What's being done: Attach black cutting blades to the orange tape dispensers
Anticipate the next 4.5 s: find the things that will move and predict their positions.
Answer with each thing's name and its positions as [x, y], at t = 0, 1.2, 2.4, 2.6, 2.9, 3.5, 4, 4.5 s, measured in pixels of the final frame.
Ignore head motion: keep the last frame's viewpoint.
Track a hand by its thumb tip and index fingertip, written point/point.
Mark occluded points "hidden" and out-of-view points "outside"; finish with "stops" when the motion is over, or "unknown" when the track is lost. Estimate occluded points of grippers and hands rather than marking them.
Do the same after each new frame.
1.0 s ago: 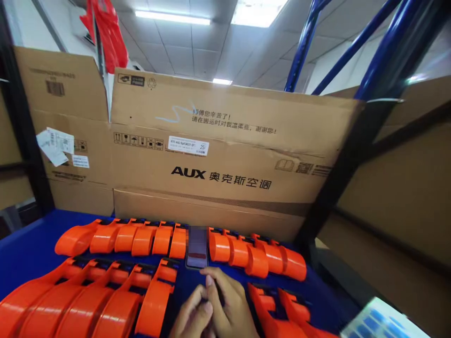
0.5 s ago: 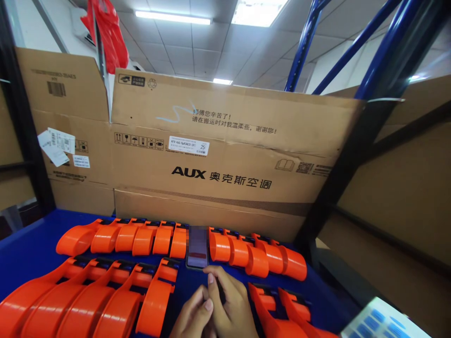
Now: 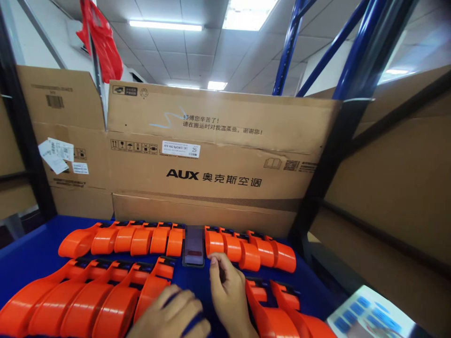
orange tape dispenser: [153, 289] [198, 308] [191, 308] [192, 309] [192, 309] [195, 317] [175, 315] [180, 319]
black plastic blade holder: [167, 261] [198, 269] [197, 274] [197, 273] [197, 269] [197, 268] [184, 257] [188, 262]
right hand: [212, 258]/[206, 260] [196, 272]/[192, 264] [199, 289]/[199, 291] [196, 289]/[202, 298] [200, 285]/[202, 299] [203, 281]/[201, 300] [204, 285]/[200, 281] [199, 300]/[197, 312]

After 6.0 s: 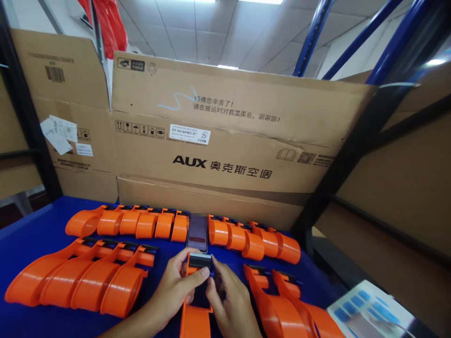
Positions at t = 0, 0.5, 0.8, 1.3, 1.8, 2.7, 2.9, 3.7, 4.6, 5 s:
orange tape dispenser: [195, 308] [192, 293] [193, 294] [193, 295] [191, 298] [190, 304] [190, 302] [188, 295] [188, 299] [189, 307]
black plastic blade holder: [200, 262] [192, 251] [192, 250] [193, 251] [197, 255] [201, 262] [201, 261] [211, 246] [211, 254] hidden
serrated metal blade: [201, 255] [193, 245] [193, 244] [194, 245] [195, 248] [198, 256] [197, 253] [185, 243] [188, 247] [196, 255]
left hand: [209, 266]/[206, 257] [200, 250]/[198, 249] [200, 249]/[198, 248] [203, 250]/[200, 251] [197, 248]/[198, 253] [200, 252]/[201, 259] [199, 250]/[200, 256] [189, 243]/[189, 250] [192, 247]/[190, 253] [201, 255]/[198, 260]
right hand: [212, 277]/[208, 254] [212, 271]/[200, 243] [210, 270]/[204, 238] [210, 270]/[203, 244] [207, 270]/[202, 249] [212, 258]/[207, 252] [210, 259]/[206, 260] [214, 251]/[213, 243] [212, 252]/[205, 247] [200, 257]/[198, 255]

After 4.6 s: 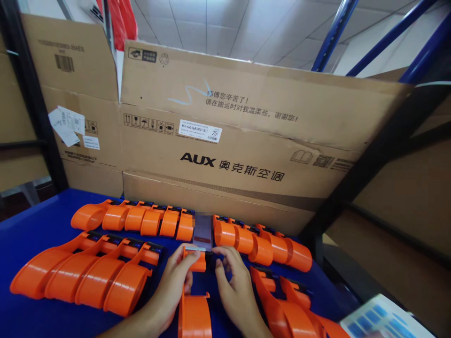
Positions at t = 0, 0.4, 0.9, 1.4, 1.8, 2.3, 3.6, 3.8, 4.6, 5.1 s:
orange tape dispenser: [194, 302] [194, 311] [194, 305] [191, 300] [191, 302] [193, 311] [163, 309] [165, 304] [165, 304] hidden
orange tape dispenser: [185, 226] [185, 226] [185, 226] [185, 226] [185, 226] [185, 226] [185, 226] [185, 226] [196, 228] [228, 288]
black plastic blade holder: [218, 257] hidden hidden hidden hidden hidden [204, 259] [204, 259] [204, 259] hidden
serrated metal blade: [195, 248] [203, 257] [203, 253] [224, 246] hidden hidden [202, 268] stops
left hand: [199, 248]/[196, 254] [207, 257]/[203, 262] [202, 256]/[199, 256] [196, 250]/[192, 253] [200, 252]/[194, 257] [212, 258]/[207, 250] outside/[186, 273] [186, 261]/[197, 229] [189, 239]/[210, 214] [232, 311]/[236, 239]
right hand: [218, 255]/[212, 249] [206, 259]/[204, 256] [210, 255]/[209, 255] [225, 249]/[220, 250] [213, 271]/[204, 270] [208, 263]/[202, 260] [222, 256]/[214, 262] [228, 255]/[216, 260] [228, 254]/[219, 252] [232, 252]/[225, 242]

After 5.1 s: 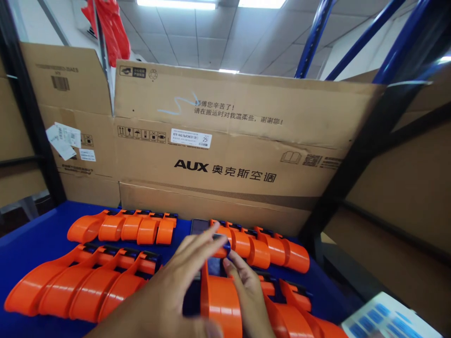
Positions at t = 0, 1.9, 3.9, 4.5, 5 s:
orange tape dispenser: [221, 293] [172, 293] [188, 304] [201, 307] [194, 304]
black plastic blade holder: hidden [192, 229] [204, 246] [209, 255] [205, 264]
serrated metal blade: hidden hidden [205, 240] [209, 247] [205, 257]
left hand: [222, 316]/[225, 242] [187, 230]/[193, 223] [200, 251]/[200, 235] [214, 265]/[212, 248] [213, 277]/[211, 256]
right hand: [225, 256]/[220, 247] [236, 295]/[226, 288] [206, 310]/[191, 295] [220, 271]/[223, 241] [219, 285]/[221, 255]

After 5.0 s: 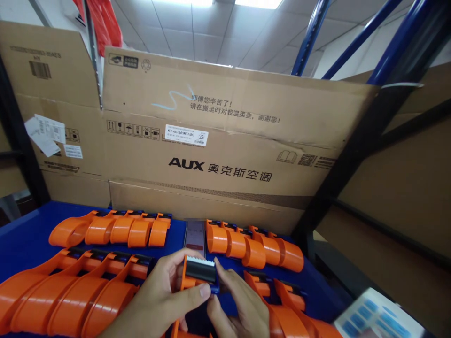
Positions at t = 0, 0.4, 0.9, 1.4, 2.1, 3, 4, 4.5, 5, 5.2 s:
orange tape dispenser: [189, 315] [190, 313] [190, 318] [189, 319] [174, 320] [174, 320] [181, 320] [177, 316] stops
black plastic blade holder: [200, 270] [195, 257] [196, 259] [194, 260] [189, 258] [188, 255] [200, 262] [213, 267] hidden hidden
serrated metal blade: [200, 261] [194, 249] [196, 251] [194, 251] [189, 249] [189, 247] [192, 251] [186, 244] stops
left hand: [209, 283]/[207, 260] [205, 265]/[202, 252] [206, 268]/[203, 262] [207, 267]/[203, 261] [193, 252]/[195, 258] [193, 249]/[193, 254] [199, 256]/[200, 254] [191, 247]/[192, 244] [192, 247]/[193, 244] [193, 248]/[195, 247]
right hand: [215, 290]/[217, 260] [212, 280]/[208, 247] [213, 283]/[214, 252] [213, 283]/[214, 250] [217, 266]/[212, 269] [201, 282]/[192, 278] [207, 272]/[204, 256] [214, 270]/[209, 264] [210, 272]/[201, 265] [208, 272]/[202, 268]

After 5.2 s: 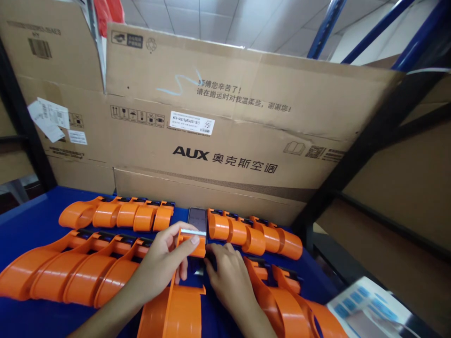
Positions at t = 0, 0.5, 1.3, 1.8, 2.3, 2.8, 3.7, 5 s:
orange tape dispenser: [183, 295] [193, 306] [175, 296] [171, 291] [178, 289] [201, 262] [180, 217] [183, 217]
orange tape dispenser: [163, 217] [163, 217] [163, 217] [163, 217] [163, 217] [163, 217] hidden [211, 248]
serrated metal blade: [193, 232] [204, 246] [221, 242] hidden hidden hidden [212, 271] hidden
left hand: [198, 234]/[199, 233] [209, 248]/[202, 248] [190, 227]/[188, 238] [187, 224]/[185, 234] [187, 222]/[184, 228] [198, 271]/[197, 219] [180, 232]/[183, 208] [198, 272]/[220, 252]
right hand: [210, 257]/[204, 253] [211, 252]/[208, 247] [228, 242]/[225, 242] [214, 264]/[212, 269] [206, 270]/[191, 263] [215, 306]/[204, 240] [244, 250]/[219, 249] [232, 239]/[223, 231]

